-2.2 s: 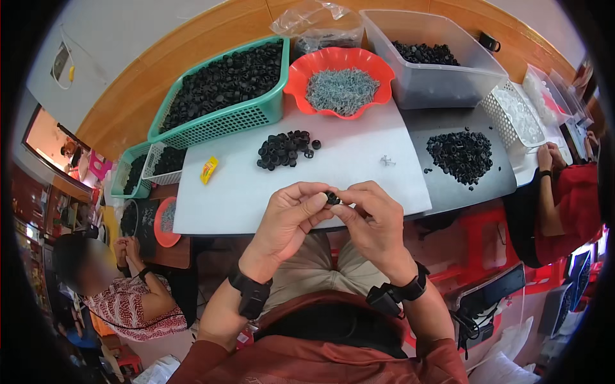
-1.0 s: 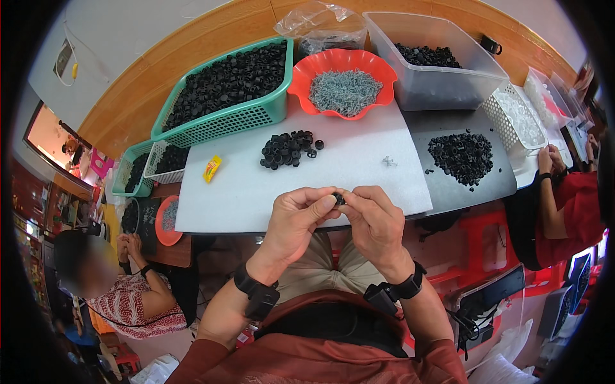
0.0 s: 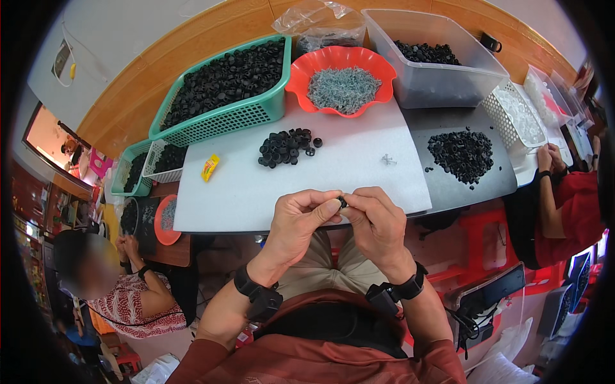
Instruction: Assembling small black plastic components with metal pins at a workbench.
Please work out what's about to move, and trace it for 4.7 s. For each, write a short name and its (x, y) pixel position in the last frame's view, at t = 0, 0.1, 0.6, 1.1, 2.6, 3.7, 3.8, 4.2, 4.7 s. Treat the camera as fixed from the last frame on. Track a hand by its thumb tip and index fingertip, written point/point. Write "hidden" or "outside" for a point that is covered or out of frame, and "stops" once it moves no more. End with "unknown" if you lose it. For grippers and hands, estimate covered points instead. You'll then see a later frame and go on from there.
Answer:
left hand: (332, 204)/(339, 195) (333, 204)/(339, 196) (333, 202)/(337, 196) (337, 203)/(337, 199) (273, 128)/(265, 112) (291, 169)/(284, 151) (286, 171)/(276, 148) (296, 176)/(278, 143) (296, 180)/(286, 153)
right hand: (346, 208)/(349, 196) (346, 208)/(349, 197) (343, 209)/(346, 191) (342, 216)/(343, 196) (353, 220)/(354, 204) (351, 208)/(349, 197) (348, 199)/(347, 187) (314, 159)/(302, 140) (316, 166)/(306, 147)

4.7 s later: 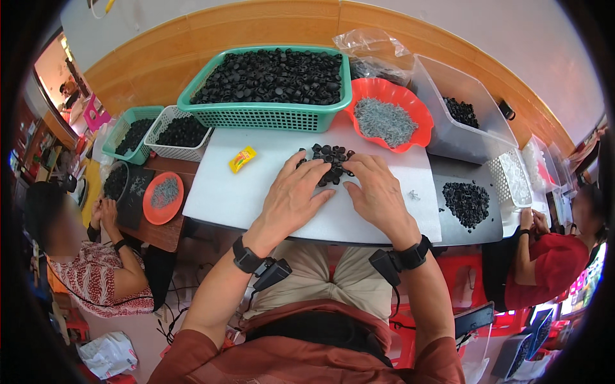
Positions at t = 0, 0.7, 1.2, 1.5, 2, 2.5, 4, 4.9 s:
small black plastic insert: hidden hidden hidden (321, 184) (318, 185) hidden (363, 219) hidden
left hand: (328, 193)/(324, 166) (325, 194)/(321, 175) (324, 195)/(322, 177) (323, 198)/(325, 178) (322, 194)/(324, 178) (320, 196)/(321, 188) (363, 226)/(362, 220) (387, 220)/(387, 215)
right hand: (351, 186)/(347, 167) (341, 190)/(341, 178) (343, 187)/(341, 180) (349, 194)/(345, 188) (350, 201)/(348, 199) (351, 209)/(347, 207) (418, 201)/(419, 193) (421, 203)/(426, 196)

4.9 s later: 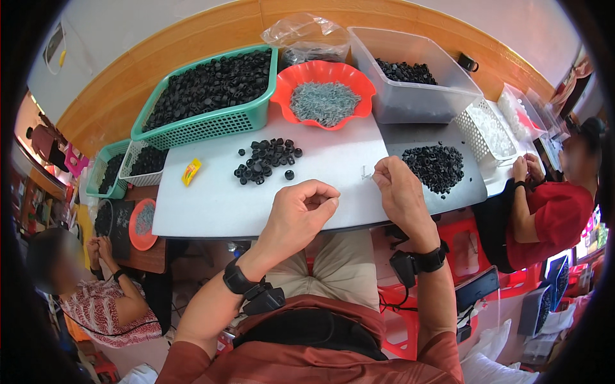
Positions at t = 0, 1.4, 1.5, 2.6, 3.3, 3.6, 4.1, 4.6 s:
small metal pin: hidden (372, 177) (372, 177) (378, 175) (377, 179) (360, 190) (351, 193) hidden
left hand: (336, 203)/(337, 197) (367, 181)/(364, 182) (368, 181)/(364, 182) (364, 188)/(361, 180) (344, 182)/(345, 172) (339, 185)/(343, 178) (334, 188)/(338, 184) (336, 191)/(339, 189)
right hand: (378, 177)/(381, 169) (378, 181)/(378, 177) (378, 180)/(378, 177) (382, 183)/(383, 177) (381, 187)/(383, 180) (365, 196)/(369, 189) (355, 200)/(358, 194) (353, 207)/(354, 198)

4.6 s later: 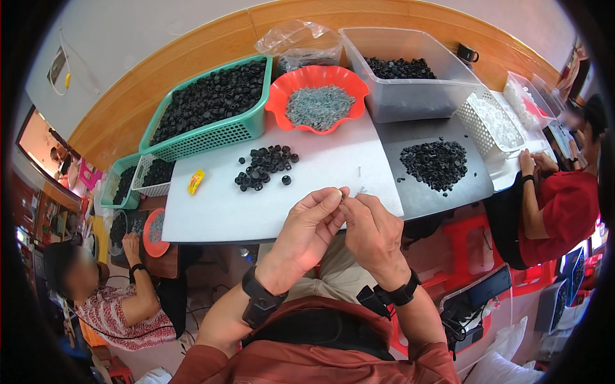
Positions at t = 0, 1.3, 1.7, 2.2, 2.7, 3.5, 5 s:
small black plastic insert: (342, 196) (337, 201) (332, 198) (333, 200) (335, 201) (342, 202) (345, 211)
small metal pin: hidden hidden (364, 178) (334, 196) (335, 196) (336, 198) (338, 208)
left hand: (330, 194)/(333, 192) (327, 203)/(330, 198) (322, 199)/(328, 191) (322, 201)/(328, 193) (322, 201)/(331, 190) (320, 203)/(318, 189) (299, 195)/(300, 186)
right hand: (348, 209)/(348, 200) (367, 185)/(370, 182) (371, 183)/(373, 179) (336, 209)/(338, 194) (338, 207)/(339, 197) (340, 207)/(345, 195) (341, 218)/(347, 206)

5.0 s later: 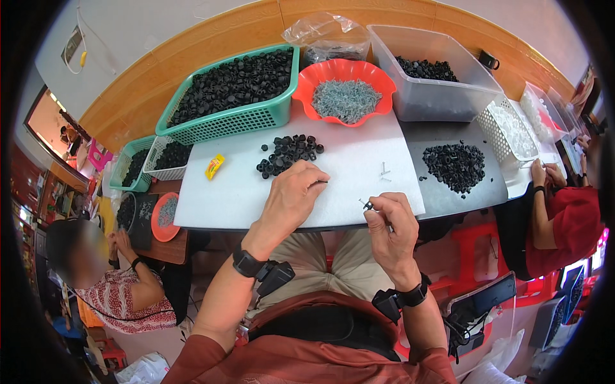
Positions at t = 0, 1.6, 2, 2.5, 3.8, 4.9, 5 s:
round black plastic cap: hidden (331, 187) (334, 190) (339, 195) (348, 199) (352, 206) (353, 207)
small black plastic insert: (369, 205) (348, 195) (345, 195) (345, 197) hidden hidden hidden
left hand: (322, 186)/(324, 177) (317, 185)/(327, 176) (320, 190)/(331, 179) (328, 194)/(339, 183) (340, 200)/(348, 197) (343, 203)/(344, 195) (344, 205)/(344, 197)
right hand: (364, 212)/(371, 200) (346, 202)/(353, 189) (345, 203)/(350, 189) (343, 205)/(348, 191) (353, 206)/(355, 193) (348, 215)/(349, 196) (349, 216)/(350, 198)

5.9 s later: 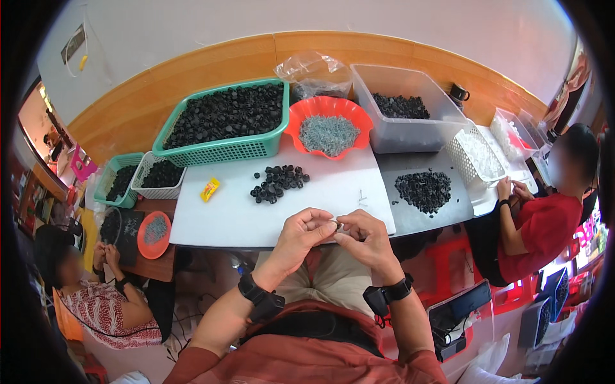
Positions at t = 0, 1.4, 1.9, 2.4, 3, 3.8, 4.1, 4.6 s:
left hand: (331, 224)/(332, 217) (280, 199)/(277, 186) (303, 192)/(305, 183) (312, 205)/(312, 197) (317, 217)/(315, 212) (316, 222)/(316, 211) (298, 197)/(299, 186) (296, 192)/(298, 187)
right hand: (337, 237)/(337, 220) (345, 233)/(343, 225) (345, 233)/(343, 225) (349, 229)/(348, 220) (369, 206)/(368, 199) (360, 216)/(356, 209) (356, 219)/(355, 212) (354, 222)/(353, 215)

